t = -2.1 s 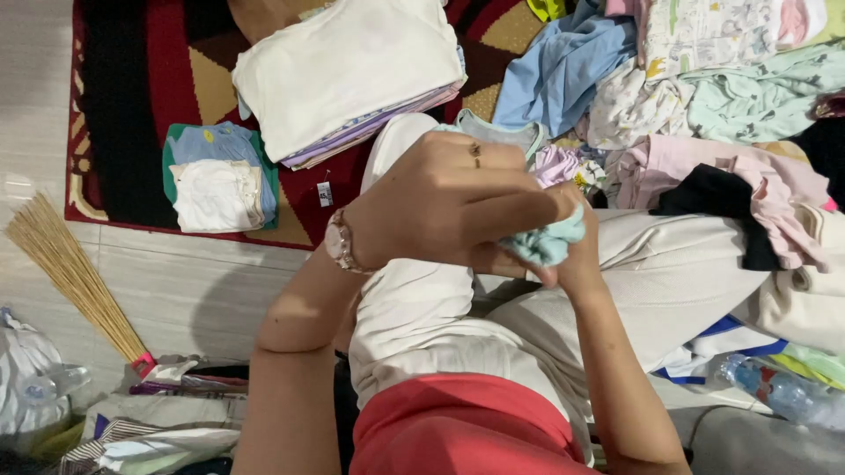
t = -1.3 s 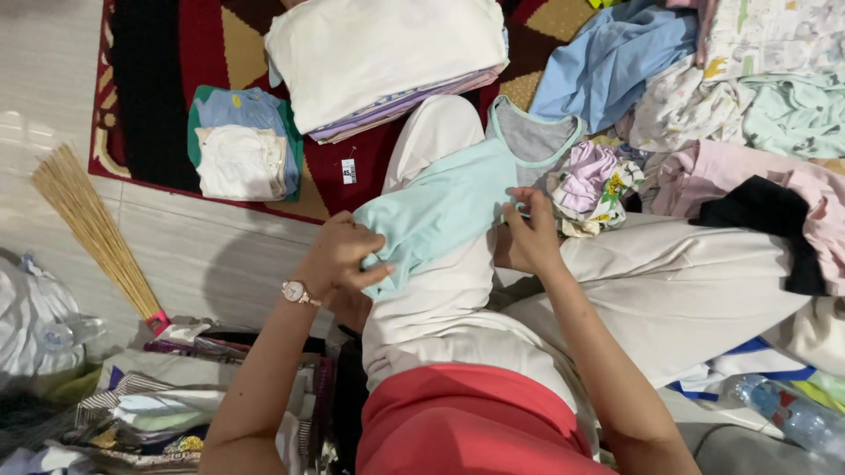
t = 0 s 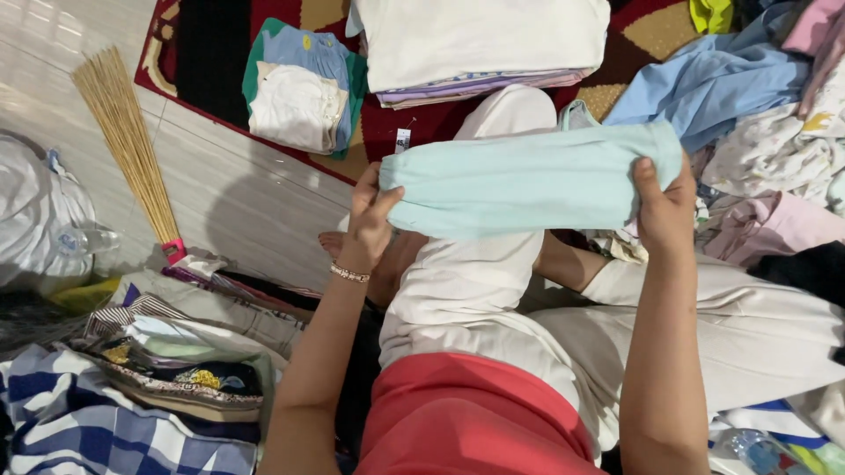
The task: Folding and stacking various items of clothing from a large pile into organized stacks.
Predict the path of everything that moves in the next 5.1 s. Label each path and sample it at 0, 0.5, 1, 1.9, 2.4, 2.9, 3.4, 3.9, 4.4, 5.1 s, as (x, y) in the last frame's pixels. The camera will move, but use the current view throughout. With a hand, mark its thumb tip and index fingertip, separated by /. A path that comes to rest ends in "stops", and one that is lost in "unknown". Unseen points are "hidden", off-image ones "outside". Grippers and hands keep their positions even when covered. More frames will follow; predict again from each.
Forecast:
light mint baby pants: (526, 181) (528, 188) (536, 184) (540, 161) (499, 180) (501, 171) (456, 183) (503, 168) (510, 185) (515, 174)
left hand: (400, 193)/(400, 174) (429, 181)/(421, 175) (462, 176)/(435, 187) (446, 138)/(453, 122) (413, 235)/(426, 240) (438, 166)/(438, 173) (376, 193)/(363, 154) (500, 181)/(493, 136) (486, 152)/(477, 124) (487, 141)/(502, 131)
right hand: (645, 163)/(653, 139) (630, 174)/(632, 174) (624, 171)/(635, 181) (654, 150)/(655, 149) (605, 248)/(594, 231) (486, 224)/(504, 183) (427, 260)/(426, 205) (471, 250)/(516, 186) (546, 213)/(565, 211) (561, 178)/(553, 170)

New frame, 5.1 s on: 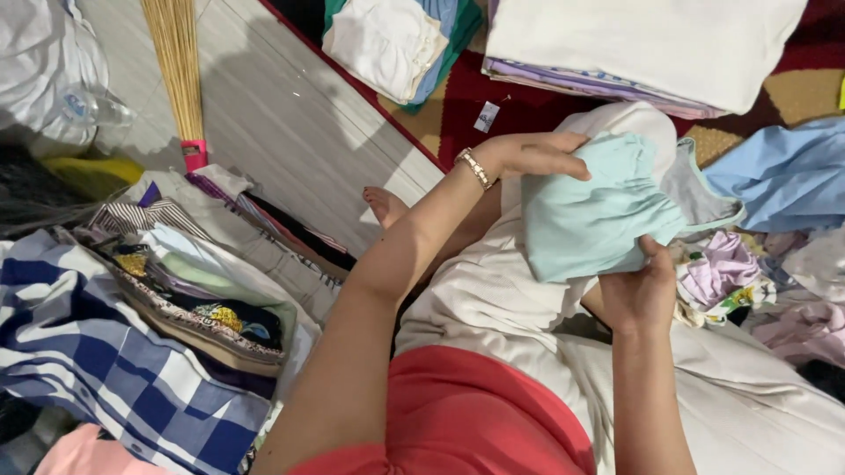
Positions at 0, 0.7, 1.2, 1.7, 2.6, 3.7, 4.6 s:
light mint baby pants: (597, 211) (386, 39) (392, 55) (382, 47) (362, 29) (394, 22) (478, 72)
left hand: (584, 168)/(596, 160) (404, 24)/outside (358, 13)/(353, 15) unknown
right hand: (650, 235)/(635, 220) (565, 171)/(563, 157) (569, 167)/(567, 153) (577, 163)/(575, 146) (573, 164)/(572, 147) (582, 178)/(580, 158) (705, 336)/(710, 319)

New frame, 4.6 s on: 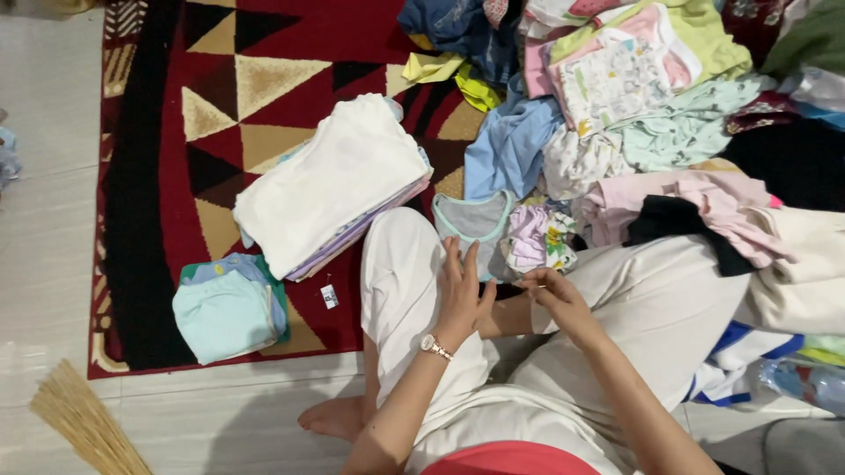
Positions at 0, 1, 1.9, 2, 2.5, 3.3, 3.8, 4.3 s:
pale green car-print baby romper: (680, 129) (643, 130) (647, 146) (648, 153) (596, 215) (571, 270) (550, 250) (451, 270)
left hand: (492, 278)/(475, 239) (493, 299)/(491, 282) (495, 303)/(491, 288) (499, 302)/(497, 286) (534, 293)/(542, 255) (448, 320)/(456, 300) (453, 377)/(502, 351) (249, 337)/(219, 324)
right hand: (529, 287)/(521, 276) (686, 118)/(708, 102) (625, 210)/(639, 214) (619, 232)/(634, 236) (557, 352)/(575, 365) (694, 306)/(709, 290) (534, 391)/(523, 310) (528, 288)/(536, 285)

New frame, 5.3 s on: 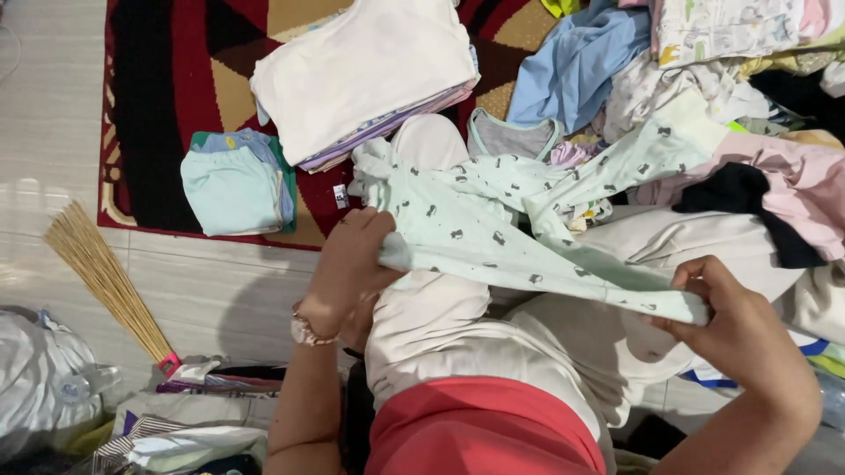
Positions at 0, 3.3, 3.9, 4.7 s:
pale green car-print baby romper: (508, 218) (559, 166) (520, 189) (516, 174)
left hand: (404, 268)/(391, 235) (304, 203)/(334, 205) (355, 221)/(355, 209) (369, 234)/(367, 212)

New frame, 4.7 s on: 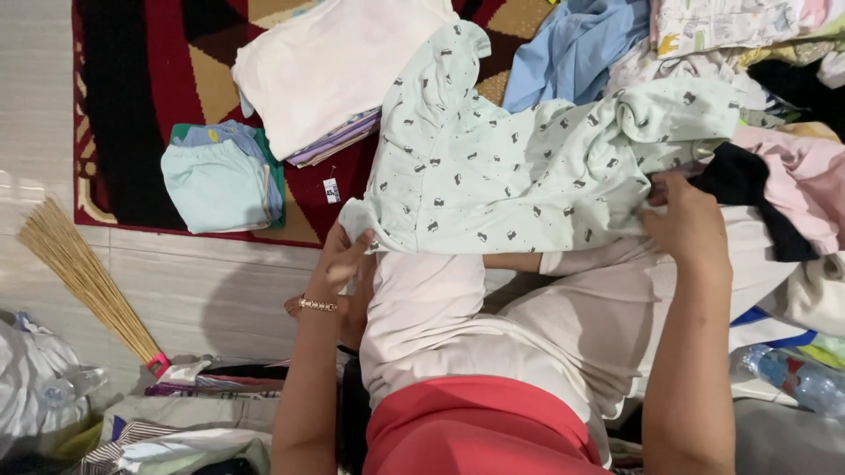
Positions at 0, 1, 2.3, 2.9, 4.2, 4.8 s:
pale green car-print baby romper: (522, 172) (510, 174) (560, 183) (560, 195) (541, 204) (556, 220)
left hand: (370, 233)/(367, 210) (364, 224)/(366, 214) (362, 188)/(370, 186) (375, 205)/(381, 209) (352, 245)/(357, 243) (513, 166)/(514, 126)
right hand: (642, 217)/(656, 185) (616, 247)/(636, 228) (773, 322)/(771, 292) (718, 319)/(706, 328) (692, 343)/(693, 362) (686, 288)/(748, 271)

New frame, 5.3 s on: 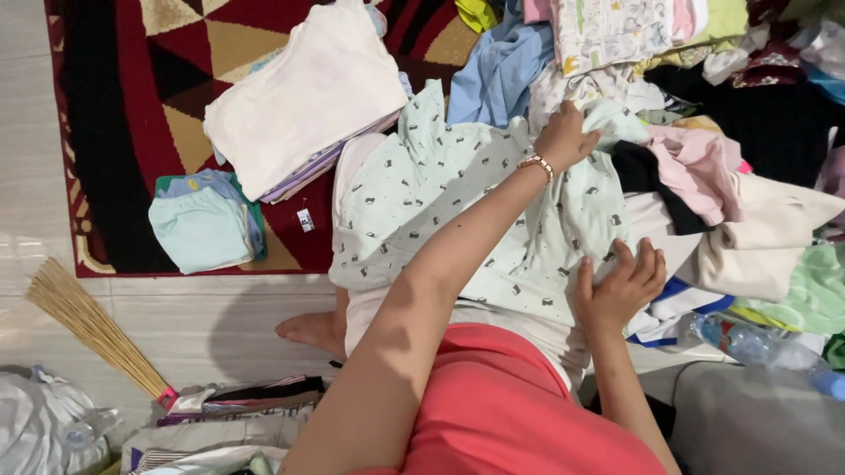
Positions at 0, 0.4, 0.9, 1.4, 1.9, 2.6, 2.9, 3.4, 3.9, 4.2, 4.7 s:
pale green car-print baby romper: (508, 224) (520, 219) (496, 211) (484, 218) (476, 234) (484, 230) (475, 227) (495, 218) (485, 204) (481, 201) (488, 196)
left hand: (601, 132)/(575, 119) (586, 102)/(590, 95) (435, 198)/(435, 170) (379, 263)/(395, 252) (492, 190)/(491, 171) (508, 127)/(506, 126) (500, 136)/(501, 127) (431, 125)/(432, 119) (414, 111)/(401, 99) (395, 116)/(393, 101) (392, 110)/(383, 93)
right hand: (582, 257)/(615, 242) (590, 255)/(619, 239) (590, 259)/(636, 245) (586, 286)/(591, 274) (592, 249)/(606, 234) (547, 190)/(549, 155) (506, 152)/(511, 124) (540, 156)/(546, 138) (575, 108)/(600, 86) (598, 142)/(609, 94) (630, 126)/(636, 62)

